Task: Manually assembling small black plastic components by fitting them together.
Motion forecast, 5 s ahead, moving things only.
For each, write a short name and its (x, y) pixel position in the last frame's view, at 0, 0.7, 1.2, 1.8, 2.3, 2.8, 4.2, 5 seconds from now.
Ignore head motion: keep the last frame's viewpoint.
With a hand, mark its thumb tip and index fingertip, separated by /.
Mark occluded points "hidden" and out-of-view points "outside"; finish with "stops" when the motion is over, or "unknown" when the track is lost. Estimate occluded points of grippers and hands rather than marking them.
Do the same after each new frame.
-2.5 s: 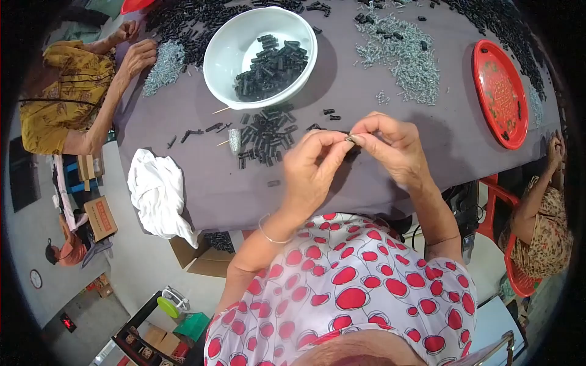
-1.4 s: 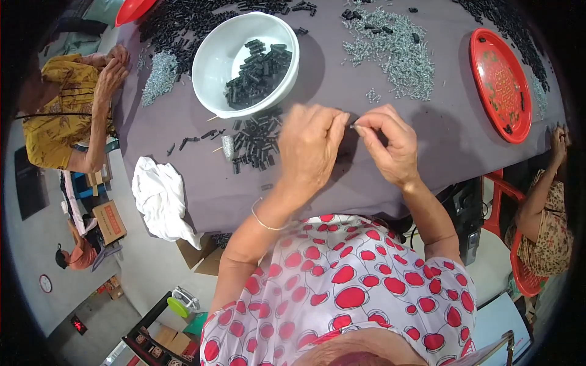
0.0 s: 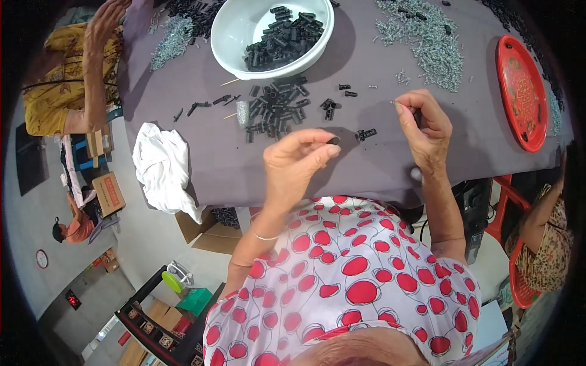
black plastic clip piece: (334, 141) (326, 146) (345, 147) (354, 163) (352, 182) (343, 169) (350, 143) (351, 144)
black plastic clip piece: (361, 135) (361, 135) (361, 135) (361, 135) (361, 135) (365, 133) (357, 143) (355, 146)
small metal spring: (392, 102) (373, 126) (352, 145) hidden hidden hidden hidden hidden
left hand: (329, 149)/(326, 137) (316, 143)/(321, 134) (328, 149)/(334, 141) (339, 163)/(345, 158) (343, 182)/(351, 179) (334, 168)/(343, 166) (340, 148)/(347, 139) (345, 148)/(350, 141)
right hand: (398, 109)/(401, 105) (380, 130)/(382, 125) (362, 148)/(361, 141) (360, 170)/(359, 156) (381, 169)/(379, 155) (372, 143)/(370, 128) (363, 139)/(362, 130) (362, 146)/(363, 136)

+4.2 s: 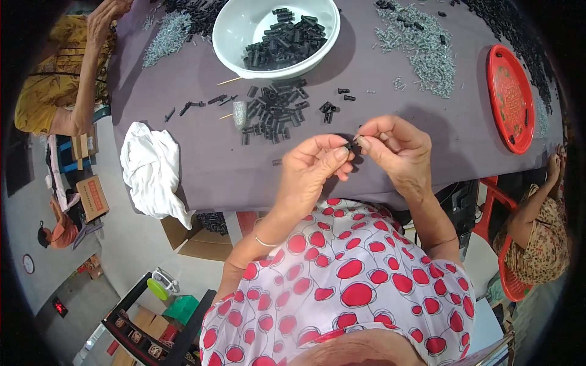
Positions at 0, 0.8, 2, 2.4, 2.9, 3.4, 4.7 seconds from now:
left hand: (339, 152)/(345, 143) (343, 151)/(348, 144) (349, 144)/(359, 144) (346, 140)/(353, 142) (332, 140)/(348, 140) (338, 148)/(351, 146) (264, 62)/(260, 50)
right hand: (362, 143)/(361, 134) (360, 149)/(362, 140) (355, 154)/(361, 133) (352, 150)/(360, 125) (352, 148)/(362, 130) (347, 150)/(360, 135) (358, 123)/(356, 110)

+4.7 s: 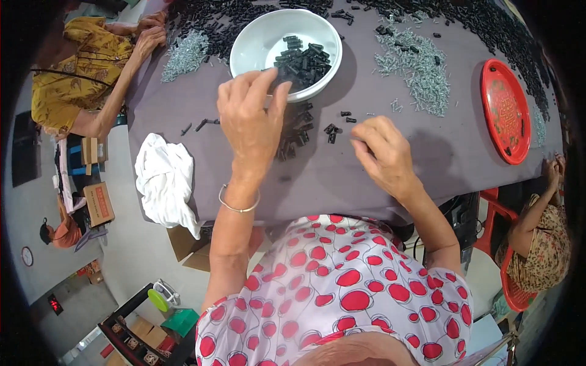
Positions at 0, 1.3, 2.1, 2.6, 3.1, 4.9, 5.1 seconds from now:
black plastic clip piece: (330, 128) (341, 158) (346, 161) (344, 165) (344, 161) (351, 156) (352, 160)
black plastic clip piece: (351, 120) (351, 120) (351, 120) (351, 120) hidden (354, 157) (354, 158)
left hand: (277, 85)/(273, 74) (334, 160)/(338, 156) (341, 168)/(343, 158) (334, 167)/(342, 162) (335, 164)/(343, 158) (339, 159)/(349, 155) (341, 158)/(354, 155)
right hand: (360, 142)/(358, 131) (378, 122)/(379, 114) (359, 170)/(357, 162) (380, 139)/(376, 126) (358, 127)/(354, 120) (352, 168)/(355, 147) (355, 167)/(360, 148)

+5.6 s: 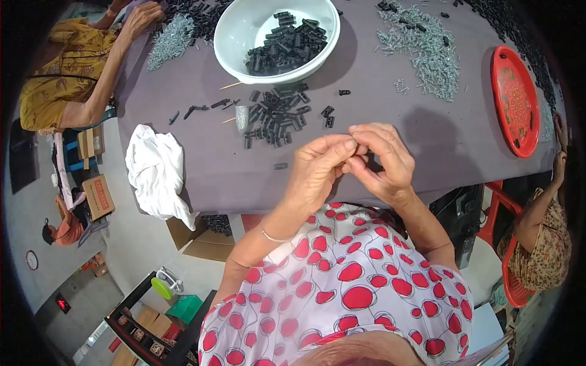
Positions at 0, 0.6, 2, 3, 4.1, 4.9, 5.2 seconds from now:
black plastic clip piece: (327, 112) (327, 112) hidden hidden (339, 141) (345, 142) (345, 140)
left hand: (346, 145)/(357, 142) (342, 141)/(350, 142) (270, 58)/(262, 49) (336, 165)/(337, 161) (334, 146)/(337, 139) (342, 148)/(344, 139) (342, 147)/(344, 138)
right hand: (351, 155)/(359, 134) (349, 154)/(353, 133) (342, 111)/(332, 100) (359, 170)/(357, 159) (398, 108)/(398, 98) (364, 147)/(360, 140) (363, 150)/(358, 140)

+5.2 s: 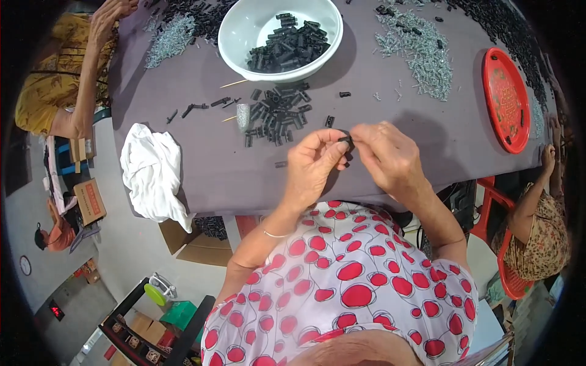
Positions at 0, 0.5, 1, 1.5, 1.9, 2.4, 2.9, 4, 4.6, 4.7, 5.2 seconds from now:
black plastic clip piece: (344, 94) (350, 105) (356, 116) (362, 128) (359, 135) (357, 134) (355, 132) (356, 132) (355, 143) stops
black plastic clip piece: (344, 139) (333, 140) (344, 142) (346, 130) (353, 137) (352, 134) (351, 134) (354, 132) (352, 146) stops
left hand: (341, 146)/(343, 138) (325, 145)/(332, 137) (333, 145)/(338, 136) (339, 135)/(344, 130) (347, 142)/(350, 135) (349, 141)/(352, 135) (346, 137)/(351, 132) (349, 135)/(354, 136) (337, 141)/(348, 142) (338, 143)/(347, 143) (344, 147)/(346, 146)
right hand: (363, 149)/(358, 139) (352, 104)/(341, 92) (360, 108)/(356, 100) (371, 126)/(368, 117) (369, 134)/(369, 128) (366, 133)/(366, 127) (357, 142)/(362, 129) (356, 144)/(361, 122) (356, 147)/(359, 131) (356, 148)/(359, 132) (352, 151)/(359, 145)

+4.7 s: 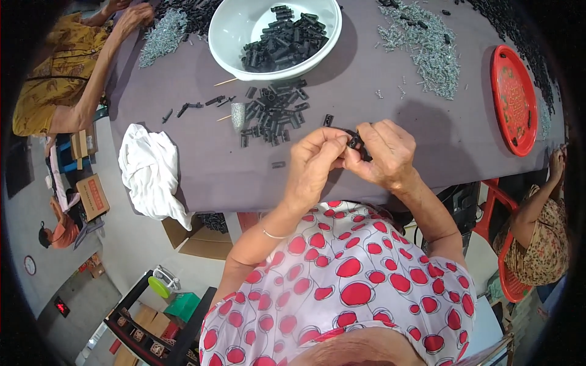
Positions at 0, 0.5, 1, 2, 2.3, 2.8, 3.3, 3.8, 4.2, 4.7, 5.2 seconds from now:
black plastic clip piece: hidden hidden hidden (374, 113) (376, 109) (380, 102) (379, 94) (378, 86) (380, 96) (373, 97) hidden
left hand: (338, 141)/(348, 141) (345, 145)/(347, 144) (286, 62)/(280, 52) (360, 121)/(366, 107) (366, 121)/(369, 112) (372, 108)/(368, 105) (359, 97)/(361, 90) (370, 97)/(367, 85) (377, 103)/(371, 97) (362, 99)/(359, 96) (316, 141)/(315, 134)
right hand: (358, 145)/(361, 130) (354, 149)/(361, 143) (374, 83)/(386, 51) (378, 121)/(382, 115) (376, 117)/(373, 115) (383, 109)/(383, 107) (395, 86)/(396, 76) (391, 96)/(392, 91) (383, 103)/(383, 98) (382, 105)/(387, 101) (386, 111)/(389, 108)

